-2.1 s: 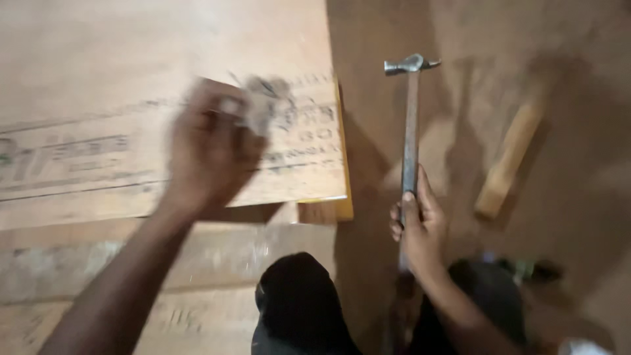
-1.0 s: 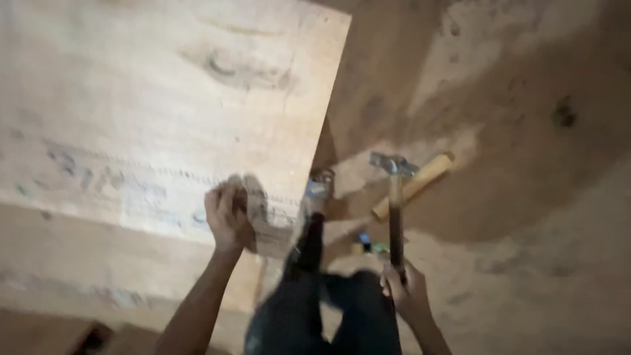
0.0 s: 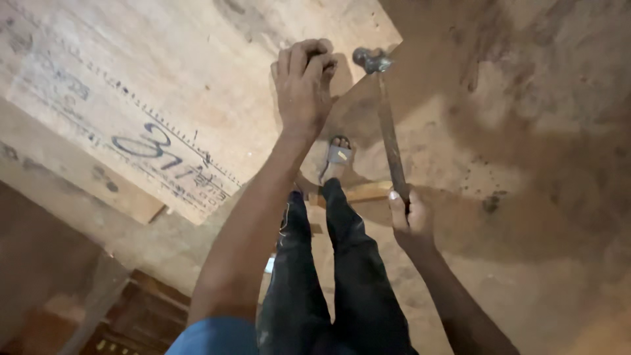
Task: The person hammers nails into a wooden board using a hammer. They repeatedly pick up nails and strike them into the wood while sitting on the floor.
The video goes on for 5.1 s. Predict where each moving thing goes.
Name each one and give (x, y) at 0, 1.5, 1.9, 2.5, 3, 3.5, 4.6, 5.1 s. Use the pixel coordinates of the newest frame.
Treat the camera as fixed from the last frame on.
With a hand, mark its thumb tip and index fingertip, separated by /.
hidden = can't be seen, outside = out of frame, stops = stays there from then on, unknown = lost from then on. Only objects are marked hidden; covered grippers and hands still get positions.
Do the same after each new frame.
hammer with wooden handle: (388, 130) (437, 151) (380, 142) (377, 131) (372, 136) (366, 150) (402, 171) (352, 156)
left hand: (332, 70)/(330, 61) (304, 75)/(302, 59) (302, 78)/(299, 61) (270, 147)/(264, 134) (242, 167)/(242, 148) (289, 117)/(283, 106) (232, 137)/(202, 117) (205, 121)/(191, 105)
right hand: (393, 196)/(393, 199) (391, 200)/(392, 199) (375, 192)/(378, 194) (367, 181)/(365, 192) (360, 183)/(359, 194) (361, 205)/(362, 212) (385, 228)/(389, 223) (364, 214)/(377, 208)

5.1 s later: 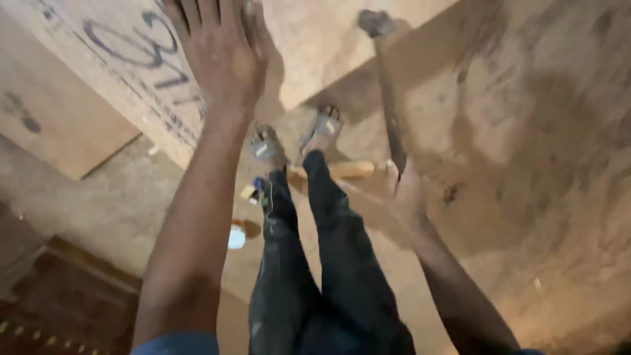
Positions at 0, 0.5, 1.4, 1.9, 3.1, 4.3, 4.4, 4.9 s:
hammer with wooden handle: (388, 104) (396, 85) (388, 91) (382, 104) (354, 127) (372, 124) (361, 118) (361, 121)
left hand: (243, 6)/outside outside/(218, 5) (289, 90)/(284, 78) (288, 85)/(286, 76) (284, 67)/(270, 46) (240, 51)/(229, 21) (236, 50)/(219, 15) (232, 59)/(223, 42)
right hand: (393, 171)/(405, 165) (384, 150)/(385, 157) (378, 156)/(377, 162) (376, 173)/(370, 183) (375, 187)/(380, 187) (375, 179)/(389, 172) (373, 180)/(384, 174) (362, 180)/(369, 182)

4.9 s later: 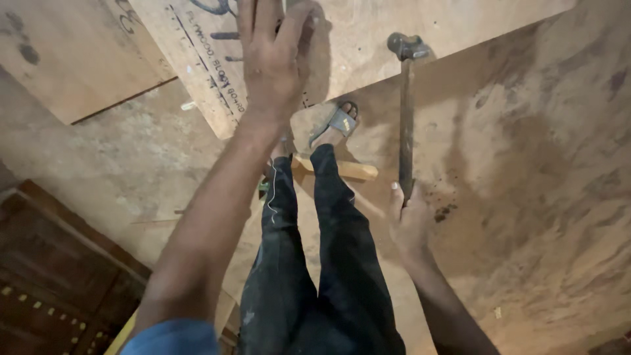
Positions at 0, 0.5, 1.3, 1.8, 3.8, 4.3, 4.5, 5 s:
hammer with wooden handle: (406, 123) (410, 119) (390, 132) (377, 145) (375, 123) (364, 137) (355, 138) (346, 147)
left hand: (310, 25)/(310, 4) (289, 54)/(290, 30) (306, 69)/(298, 62) (298, 75)/(293, 63) unknown
right hand: (395, 183)/(398, 187) (393, 181)/(390, 188) (388, 194)/(386, 198) (391, 201)/(394, 195) (376, 186)/(377, 187) (367, 198)/(368, 207) (365, 199)/(368, 204) (373, 207)/(379, 204)

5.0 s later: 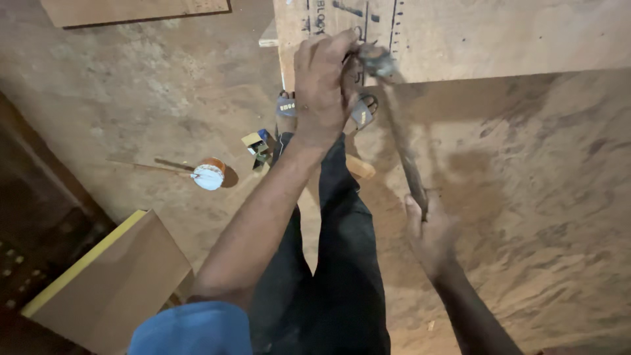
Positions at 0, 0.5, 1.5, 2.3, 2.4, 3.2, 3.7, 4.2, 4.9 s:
hammer with wooden handle: (400, 138) (488, 260) (440, 133) (436, 110) (437, 112) (438, 57) (436, 31) (440, 70) (385, 147)
left hand: (351, 60)/(353, 33) (337, 66)/(339, 32) (372, 52)/(381, 17) (463, 6)/(480, 0) (462, 6)/(479, 1) (439, 30)/(448, 25) (445, 76)/(450, 71) (307, 121)/(304, 114) (292, 131)/(278, 133)
right hand: (413, 204)/(417, 203) (417, 208)/(421, 201) (405, 192)/(399, 201) (437, 139)/(437, 143) (437, 138)/(436, 140) (435, 41)/(448, 21) (433, 58)/(433, 45) (439, 110)/(431, 112) (421, 176)/(423, 155)

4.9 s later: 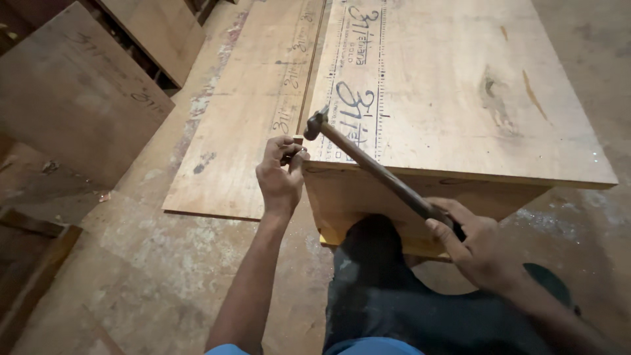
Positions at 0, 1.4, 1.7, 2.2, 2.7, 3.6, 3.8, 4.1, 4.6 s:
hammer with wooden handle: (383, 176) (383, 178) (456, 191) (562, 214) outside outside outside outside outside
left hand: (302, 151)/(292, 140) (293, 142)/(286, 133) (363, 115)/(365, 100) (364, 109)/(371, 91) (383, 112)/(387, 94) (626, 170)/outside outside (625, 169)/outside (610, 159)/outside
right hand: (431, 223)/(428, 202) (440, 235)/(423, 194) (490, 253)/(495, 219) (583, 297)/(596, 261) outside outside outside outside outside

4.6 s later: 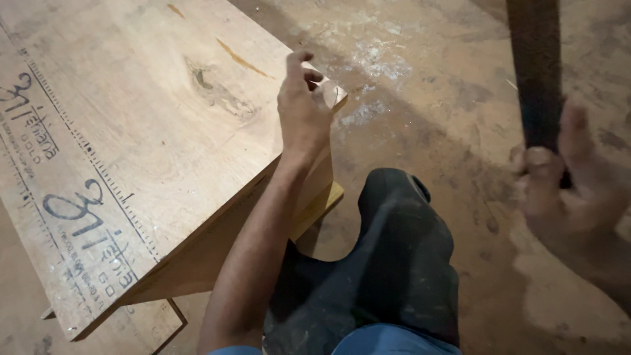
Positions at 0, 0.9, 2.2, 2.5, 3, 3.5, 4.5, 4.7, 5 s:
hammer with wooden handle: (537, 69) (419, 121) (414, 129) (398, 145) (392, 125) (389, 125) (251, 129) (152, 157) (153, 156)
left hand: (321, 90)/(313, 59) (307, 87)/(297, 65) (290, 126)/(293, 122) (296, 127)/(296, 122) (298, 127)/(298, 122) (261, 120)/(252, 97) (268, 319)/(264, 311) outside outside
right hand: (516, 162)/(520, 122) (475, 173)/(465, 147) (473, 193)/(467, 154) (461, 199)/(454, 160) (462, 189)/(452, 149) (463, 192)/(456, 154) (320, 172)/(316, 145) (205, 165)/(198, 144) (176, 162)/(167, 146)

